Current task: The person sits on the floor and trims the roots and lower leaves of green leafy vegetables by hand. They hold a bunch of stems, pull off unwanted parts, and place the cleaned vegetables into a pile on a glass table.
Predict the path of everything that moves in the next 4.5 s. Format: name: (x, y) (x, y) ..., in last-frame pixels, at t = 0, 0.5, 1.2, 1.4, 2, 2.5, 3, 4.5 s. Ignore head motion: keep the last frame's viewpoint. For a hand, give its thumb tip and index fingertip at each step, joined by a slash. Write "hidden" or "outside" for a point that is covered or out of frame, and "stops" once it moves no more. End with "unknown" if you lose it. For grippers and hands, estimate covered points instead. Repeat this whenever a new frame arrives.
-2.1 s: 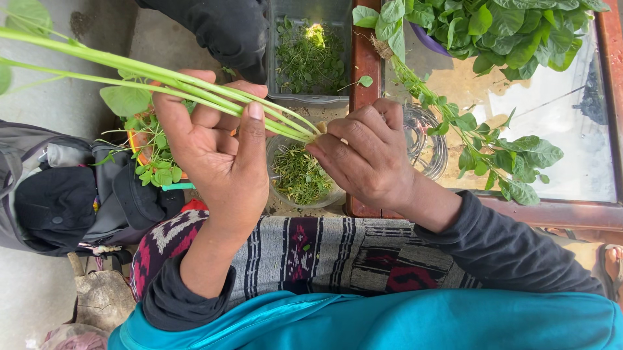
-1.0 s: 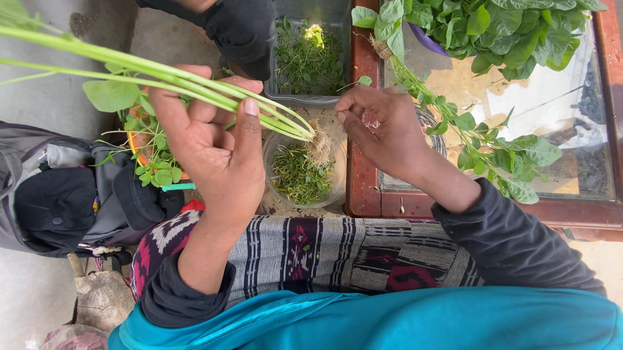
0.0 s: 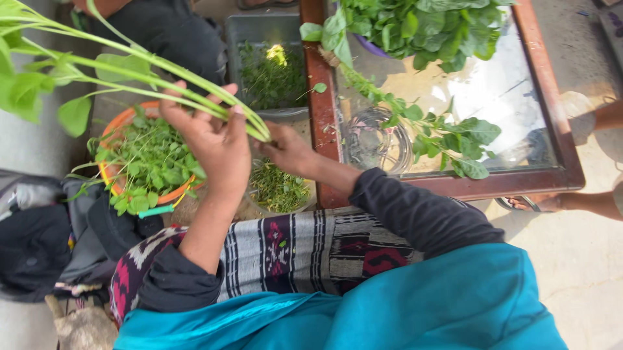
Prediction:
long-stemmed leafy green plant with roots: (131, 70) (127, 88) (139, 71) (137, 69) (140, 71) (177, 55) (198, 46) (63, 112)
left hand: (238, 106)/(189, 84) (240, 112)/(223, 102) (255, 117)/(241, 105) (256, 117)/(242, 106) (243, 114)/(246, 107) (265, 123)/(266, 109) (268, 128)/(276, 117) (213, 125)/(207, 111)
right hand: (254, 146)/(251, 138) (249, 149)/(264, 155) (262, 146)/(273, 151) (263, 147)/(274, 153) (260, 153)/(269, 150) (250, 108)/(247, 72) (274, 75)/(276, 68) (278, 117)/(268, 113)

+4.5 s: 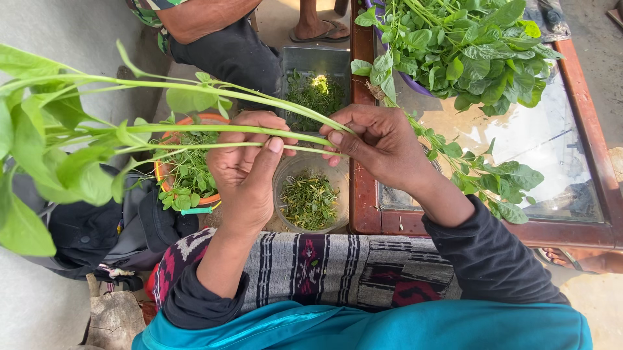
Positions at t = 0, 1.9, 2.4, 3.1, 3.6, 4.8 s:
long-stemmed leafy green plant with roots: (156, 117) hidden (450, 23) hidden hidden hidden
branching leafy green plant with small lower leaves: (456, 157) (456, 157) (454, 153) (395, 119) (269, 75) (170, 86)
left hand: (279, 139)/(276, 126) (324, 167)/(315, 123) (336, 171)/(328, 134) (298, 155)/(298, 141) (272, 121)/(277, 134) (295, 132)/(291, 126)
right hand: (332, 138)/(322, 134) (441, 21)/(425, 29) (395, 134)/(398, 118) (357, 147)/(355, 126) (343, 135)/(343, 117) (317, 144)/(320, 122)

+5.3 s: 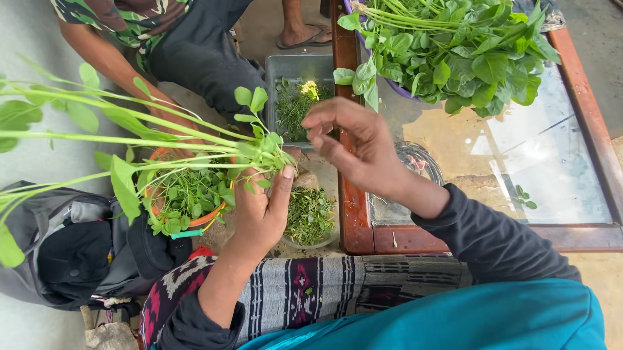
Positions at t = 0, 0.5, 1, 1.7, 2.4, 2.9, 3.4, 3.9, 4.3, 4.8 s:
branching leafy green plant with small lower leaves: (161, 141) (180, 126) (78, 144) (94, 145) (80, 168) outside (64, 171) (247, 172) (197, 162) (95, 199)
thin sprig with small leaves: hidden (312, 141) (305, 126) (310, 130) (317, 160) hidden hidden hidden hidden hidden
left hand: (290, 167)/(291, 159) (265, 168)/(269, 160) (256, 154)/(245, 146) (268, 154)/(259, 149) (276, 164)/(268, 151) (272, 163)/(268, 154) (285, 172)/(283, 151) (314, 186)/(312, 161) (309, 178)/(303, 164) (308, 156)/(297, 145)
right hand: (314, 141)/(304, 125) (337, 128)/(327, 115) (322, 154)/(316, 146) (332, 137)/(333, 132) (306, 161)/(300, 155) (233, 136)/(226, 134) (331, 121)/(323, 110) (336, 165)/(326, 139) (347, 172)/(327, 160) (346, 106)/(340, 108)

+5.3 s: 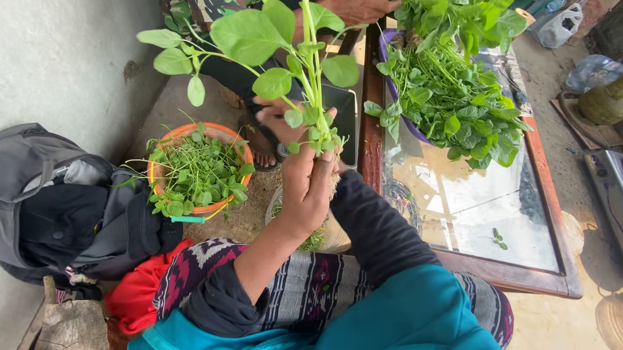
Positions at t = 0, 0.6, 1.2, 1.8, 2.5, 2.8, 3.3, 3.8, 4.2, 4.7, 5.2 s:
branching leafy green plant with small lower leaves: (302, 78) (370, 114) (360, 98) (289, 89) (328, 101) (339, 103) (329, 109) (331, 116) (328, 127) (320, 123) (319, 126)
left hand: (330, 152)/(331, 121) (375, 170)/(364, 146) (349, 169)/(348, 146) (328, 153)/(315, 127) (346, 173)/(341, 145) (341, 174)/(345, 151) (344, 163)/(342, 141) (340, 162)/(332, 148) (330, 157)/(312, 137) (332, 162)/(323, 136) (337, 157)/(324, 138)
right hand: (256, 116)/(258, 100) (370, 170)/(380, 152) (359, 175)/(363, 155) (362, 173)/(364, 161) (363, 160)/(367, 162) (351, 170)/(360, 141) (365, 175)/(364, 159) (363, 183)/(355, 157) (350, 179)/(357, 171) (353, 190)/(353, 158) (346, 184)/(348, 179)

